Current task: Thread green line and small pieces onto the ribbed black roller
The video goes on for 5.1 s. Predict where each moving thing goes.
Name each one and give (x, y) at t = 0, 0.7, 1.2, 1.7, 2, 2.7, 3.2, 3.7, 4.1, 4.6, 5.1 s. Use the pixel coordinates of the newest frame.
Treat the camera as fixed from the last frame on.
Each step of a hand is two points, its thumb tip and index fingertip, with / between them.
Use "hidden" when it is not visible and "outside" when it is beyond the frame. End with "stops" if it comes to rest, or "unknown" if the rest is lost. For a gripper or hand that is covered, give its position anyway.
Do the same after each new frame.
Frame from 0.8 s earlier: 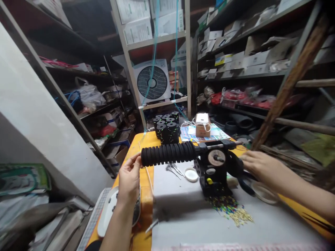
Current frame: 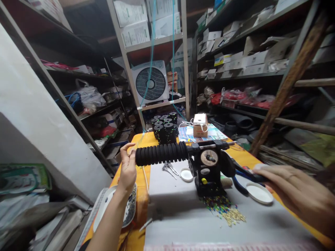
black crank handle: (245, 173) (252, 167) stops
small yellow bead: hidden hidden hidden hidden hidden hidden (218, 180) (183, 144) (183, 144) (182, 145) (185, 150)
left hand: (134, 150)/(133, 146) (134, 149)/(137, 147) (136, 149)/(134, 145) (133, 152)/(132, 149) (137, 157)/(132, 152) (139, 158)/(131, 152) (137, 155)/(136, 153) stops

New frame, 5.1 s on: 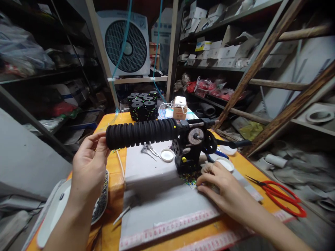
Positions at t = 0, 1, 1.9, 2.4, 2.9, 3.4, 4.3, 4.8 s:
small green bead: hidden (168, 120) (168, 123) (168, 124) (171, 128) stops
small yellow bead: hidden hidden hidden hidden hidden (180, 149) (163, 126) (165, 128)
right hand: (201, 185)/(199, 189) (179, 122)/(173, 125) (176, 124)/(177, 132) (176, 129)/(169, 134) (198, 196)/(200, 198) (185, 151)/(180, 153) (171, 128)/(163, 132) (187, 180)/(187, 186)

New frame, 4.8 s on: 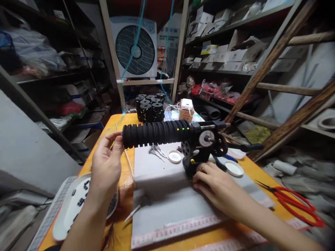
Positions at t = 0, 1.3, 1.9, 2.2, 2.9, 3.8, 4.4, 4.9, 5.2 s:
right hand: (197, 182)/(197, 188) (191, 184)/(189, 188) (190, 184)/(185, 189) (187, 132)/(184, 135) (176, 129)/(172, 132) (188, 184)/(185, 189) (170, 126)/(166, 129) (170, 128)/(165, 133) (187, 153)/(181, 152)

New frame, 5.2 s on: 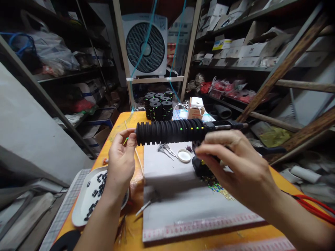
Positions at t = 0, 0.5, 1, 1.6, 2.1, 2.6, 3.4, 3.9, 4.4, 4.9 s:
ribbed black roller: (170, 131) (169, 131) (168, 132) (165, 132) (166, 132) (170, 131) (170, 131) (164, 133) (164, 133) (170, 132)
small white bead: hidden hidden (188, 140) (174, 126) (172, 129) stops
right hand: (201, 153)/(195, 151) (205, 180)/(200, 185) (192, 142)/(189, 141) (177, 125)/(174, 129) (177, 128)/(171, 133) (204, 189)/(197, 192) (196, 172)/(189, 173) (176, 130)/(169, 131) (176, 130)/(167, 133) (198, 171)/(194, 180)

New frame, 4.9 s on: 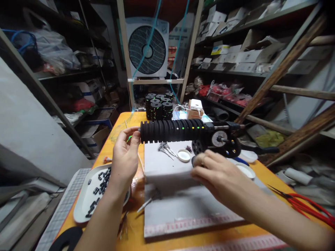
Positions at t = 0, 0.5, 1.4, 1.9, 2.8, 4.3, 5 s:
ribbed black roller: (173, 130) (173, 131) (163, 132) (164, 132) (172, 131) stops
small green bead: hidden (193, 172) (165, 127) (166, 127) stops
right hand: (198, 169)/(195, 177) (200, 172)/(194, 176) (171, 127)/(168, 131) (180, 140)/(171, 134) (199, 166)/(193, 170) (201, 172)/(198, 180) (180, 148)/(173, 147)

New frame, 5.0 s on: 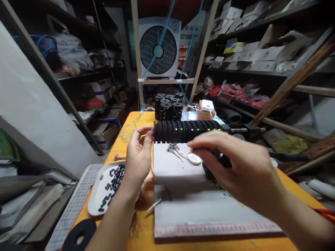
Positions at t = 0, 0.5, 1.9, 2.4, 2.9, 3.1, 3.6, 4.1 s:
ribbed black roller: (186, 131) (170, 133) (187, 132) (187, 132) (166, 133) (165, 133) (161, 134) (188, 132)
thin green line: (141, 138) (141, 138) (142, 138) (142, 138) (131, 135) (131, 135) (131, 135) (142, 138)
small blue bead: (188, 145) (169, 126) (171, 130) stops
small green bead: hidden hidden hidden (200, 167) (165, 125) (165, 125) (160, 126) (165, 129)
right hand: (198, 150)/(191, 149) (173, 124)/(170, 128) (224, 187)/(223, 191) (208, 171)/(202, 173) (172, 123)/(168, 126) (170, 123)/(167, 127) (169, 126)/(163, 135) (225, 189)/(226, 198)

